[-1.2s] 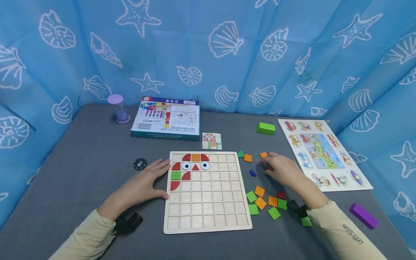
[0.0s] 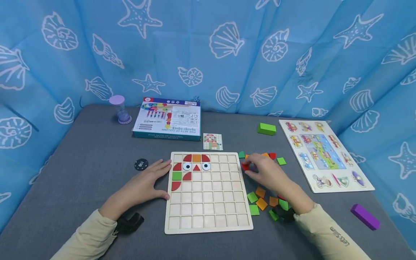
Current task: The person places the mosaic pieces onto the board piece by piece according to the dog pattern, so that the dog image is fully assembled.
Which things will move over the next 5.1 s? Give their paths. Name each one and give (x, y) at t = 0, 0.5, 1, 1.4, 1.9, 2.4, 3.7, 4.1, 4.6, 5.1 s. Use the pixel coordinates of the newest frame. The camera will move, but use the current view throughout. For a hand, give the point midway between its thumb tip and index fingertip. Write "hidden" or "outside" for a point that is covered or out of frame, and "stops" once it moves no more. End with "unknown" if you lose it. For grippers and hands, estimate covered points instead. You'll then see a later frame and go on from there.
red quarter-circle tile: (245, 167) (187, 187) stops
red quarter-circle tile: (280, 175) (280, 175) (280, 175) (280, 175) (280, 174) (276, 173) (206, 175) stops
right hand: (247, 170) (190, 190) (188, 188) (224, 170) (281, 175) (276, 174) (206, 177) (252, 161) (278, 167) (272, 168)

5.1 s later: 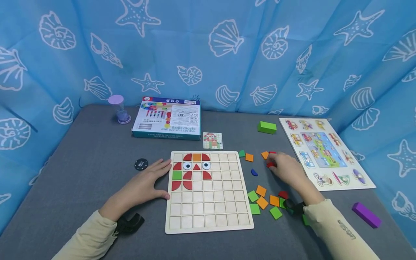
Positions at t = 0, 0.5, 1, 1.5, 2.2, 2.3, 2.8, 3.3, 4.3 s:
red quarter-circle tile: (270, 165) (269, 166) (265, 167) (243, 170) (210, 184) (210, 184) (211, 187) (207, 184) (207, 184)
right hand: (273, 167) (270, 167) (268, 167) (243, 172) (211, 186) (211, 186) (212, 187) (209, 187) (252, 158)

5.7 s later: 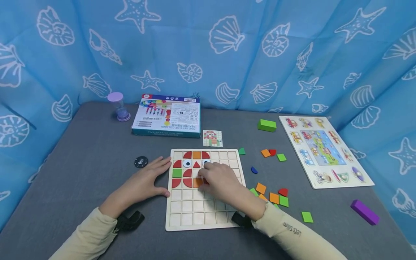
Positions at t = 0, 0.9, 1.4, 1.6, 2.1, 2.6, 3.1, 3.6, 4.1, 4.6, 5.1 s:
light green square tile: (281, 157) (282, 157) (282, 157) (282, 157) (267, 157) (201, 193) stops
light green square tile: (254, 191) (254, 191) (254, 191) (254, 191) (254, 191) (254, 191) (254, 191) (254, 191) (251, 191) (206, 202) (197, 205)
right hand: (205, 181) (270, 153) (286, 158) (285, 159) (268, 160) (204, 193) (201, 197) (248, 193) (252, 193) (209, 205) (200, 207)

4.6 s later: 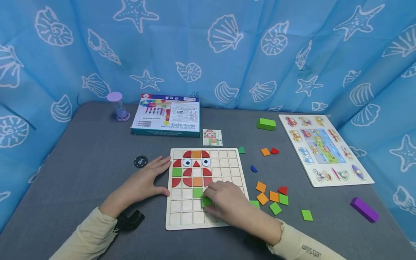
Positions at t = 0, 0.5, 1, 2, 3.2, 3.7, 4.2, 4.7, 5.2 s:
light green square tile: (206, 201) (197, 204) stops
light green square tile: (255, 204) (255, 204) (254, 203) (209, 215) (199, 217) stops
orange square tile: (261, 186) (261, 186) (261, 186) (261, 186) (260, 186) (235, 184) (208, 192) stops
right hand: (209, 204) (200, 206) (248, 203) (212, 217) (262, 189) (236, 186) (209, 195) (230, 191) (263, 202)

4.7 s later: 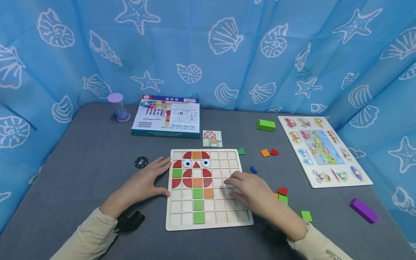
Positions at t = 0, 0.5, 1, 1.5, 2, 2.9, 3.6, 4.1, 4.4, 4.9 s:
orange square tile: (263, 200) (263, 200) (250, 194) (210, 203) stops
orange square tile: (276, 196) (276, 196) (276, 196) (276, 196) (276, 196) (276, 198) (221, 191) stops
right hand: (230, 191) (263, 203) (249, 197) (211, 205) (210, 206) (278, 200) (224, 194) (222, 194) (246, 162) (265, 153)

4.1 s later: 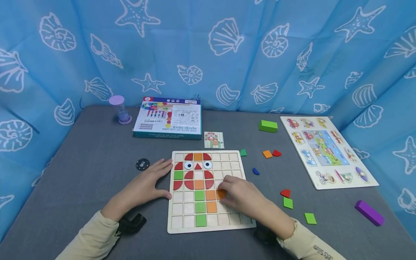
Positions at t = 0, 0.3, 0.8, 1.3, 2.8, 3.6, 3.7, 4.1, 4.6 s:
orange square tile: (267, 154) (267, 153) (266, 153) (247, 164) (222, 206) stops
dark green quarter-circle tile: (243, 153) (243, 153) (243, 153) (243, 153) (243, 153) (243, 153) (243, 153) (244, 153) (238, 176)
right hand: (224, 196) (248, 163) (267, 154) (247, 166) (263, 190) (257, 165) (252, 158) (246, 154) (240, 176)

